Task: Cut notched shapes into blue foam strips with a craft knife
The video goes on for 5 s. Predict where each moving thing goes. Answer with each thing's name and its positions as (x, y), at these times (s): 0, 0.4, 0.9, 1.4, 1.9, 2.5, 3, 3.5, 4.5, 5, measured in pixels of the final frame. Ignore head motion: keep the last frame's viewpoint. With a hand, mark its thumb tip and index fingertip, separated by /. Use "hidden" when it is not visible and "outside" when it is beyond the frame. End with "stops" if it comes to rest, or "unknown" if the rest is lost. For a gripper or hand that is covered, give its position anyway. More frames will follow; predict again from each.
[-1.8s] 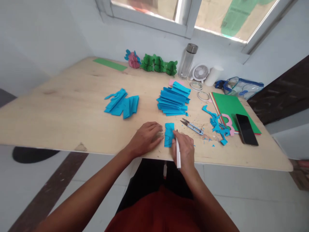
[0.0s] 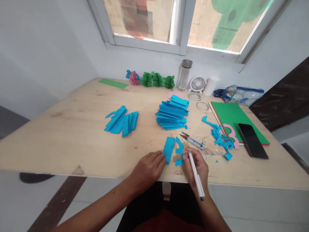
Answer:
white pen: (196, 175) (194, 175) (193, 175) (193, 175) (193, 175) (192, 174) (196, 175) (196, 174) (201, 175) (218, 190)
notched blue template: (180, 151) (179, 151) (178, 152) (178, 152) (179, 152) (179, 152) (181, 151) (180, 151) (184, 149) (196, 154)
folded blue strip: (168, 150) (138, 130) stops
folded blue strip: (174, 128) (174, 128) (174, 128) (175, 128) (176, 127) (176, 127) (165, 136) (169, 154) (158, 150) (173, 151)
left hand: (162, 162)/(166, 162) (134, 138)/(138, 139) (160, 128)/(160, 134) (164, 125)/(163, 130) (166, 125)/(165, 128) (169, 125)/(168, 129) (161, 137)/(158, 142) (163, 162)/(169, 153) (156, 160)/(158, 162) (162, 161)/(166, 161)
right hand: (184, 156)/(185, 151) (183, 157)/(184, 151) (183, 157)/(183, 152) (183, 157)/(183, 152) (183, 156)/(184, 152) (183, 156)/(183, 152) (185, 157)/(187, 151) (185, 156)/(186, 151) (189, 155)/(191, 151) (200, 162)/(203, 156)

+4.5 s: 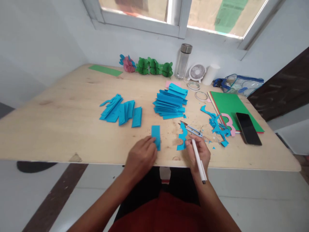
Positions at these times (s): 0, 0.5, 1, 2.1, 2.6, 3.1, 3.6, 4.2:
white pen: (198, 160) (215, 172) (191, 161) (173, 163) (173, 163) (174, 163) (180, 160) (179, 161)
notched blue template: (182, 137) (194, 140) (174, 142) (166, 145) stops
folded blue strip: (156, 138) (171, 138) (167, 141) stops
left hand: (154, 147)/(156, 149) (160, 147)/(164, 147) (161, 150)/(164, 145) (160, 151)/(166, 141) (159, 152)/(166, 140) (159, 153)/(166, 141) (162, 154)/(167, 142) (162, 154)/(169, 142)
right hand: (187, 142)/(189, 138) (198, 147)/(201, 142) (179, 145)/(180, 141) (169, 151)/(166, 143) (169, 151)/(165, 143) (169, 152)/(166, 144) (172, 152)/(168, 145) (173, 152)/(167, 143)

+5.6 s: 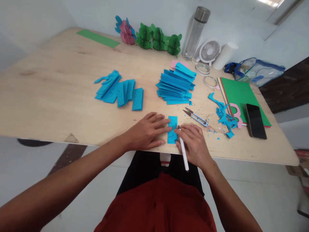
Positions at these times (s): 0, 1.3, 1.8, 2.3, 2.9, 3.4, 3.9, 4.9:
white pen: (183, 150) (183, 164) stops
left hand: (164, 142)/(172, 130) (163, 142)/(170, 132) (164, 141)/(171, 131) (159, 136)/(166, 130) (163, 140)/(170, 134) stops
right hand: (177, 140)/(173, 132) (174, 152)/(167, 147) stops

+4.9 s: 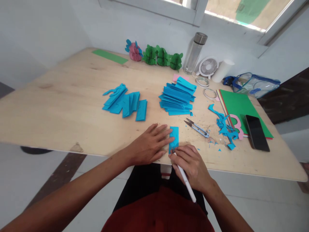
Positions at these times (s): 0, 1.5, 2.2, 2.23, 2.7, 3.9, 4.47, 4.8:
white pen: (184, 177) (185, 177) (185, 176) (185, 176) (184, 176) (184, 176) (194, 173) (195, 138)
right hand: (174, 164)/(168, 159) (175, 165)/(168, 159) (175, 163)/(167, 159) (175, 163)/(167, 159) (175, 163)/(168, 159) (175, 164)/(168, 159) (178, 161)/(171, 153) (181, 130)/(177, 127)

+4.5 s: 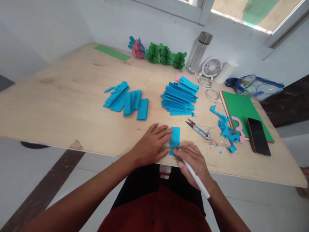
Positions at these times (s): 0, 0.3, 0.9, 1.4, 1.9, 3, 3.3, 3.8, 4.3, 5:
white pen: (195, 176) (197, 140) (191, 129) (189, 129) (188, 129) (189, 132) (190, 132) (191, 134) (192, 136) (193, 139)
right hand: (179, 163)/(172, 154) (183, 131)/(179, 128) (177, 128)/(175, 128) (175, 127)/(175, 128) (175, 128)/(175, 129) (176, 131)/(175, 132) (176, 131)/(176, 132) (178, 132)/(177, 133) (178, 134)/(178, 134) (179, 135)/(178, 136)

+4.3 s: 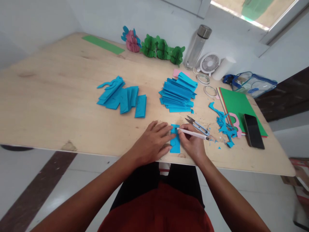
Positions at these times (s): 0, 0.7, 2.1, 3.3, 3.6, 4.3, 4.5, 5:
white pen: (193, 133) (194, 135) (197, 142) (197, 146) (198, 142) (199, 145) (199, 146) (201, 150)
right hand: (179, 131)/(179, 132) (180, 132)/(179, 133) (183, 138)/(182, 139) (182, 142)/(181, 143) (182, 140)/(182, 142) (183, 141)/(183, 144) (184, 142)/(183, 145) (185, 146)/(184, 148)

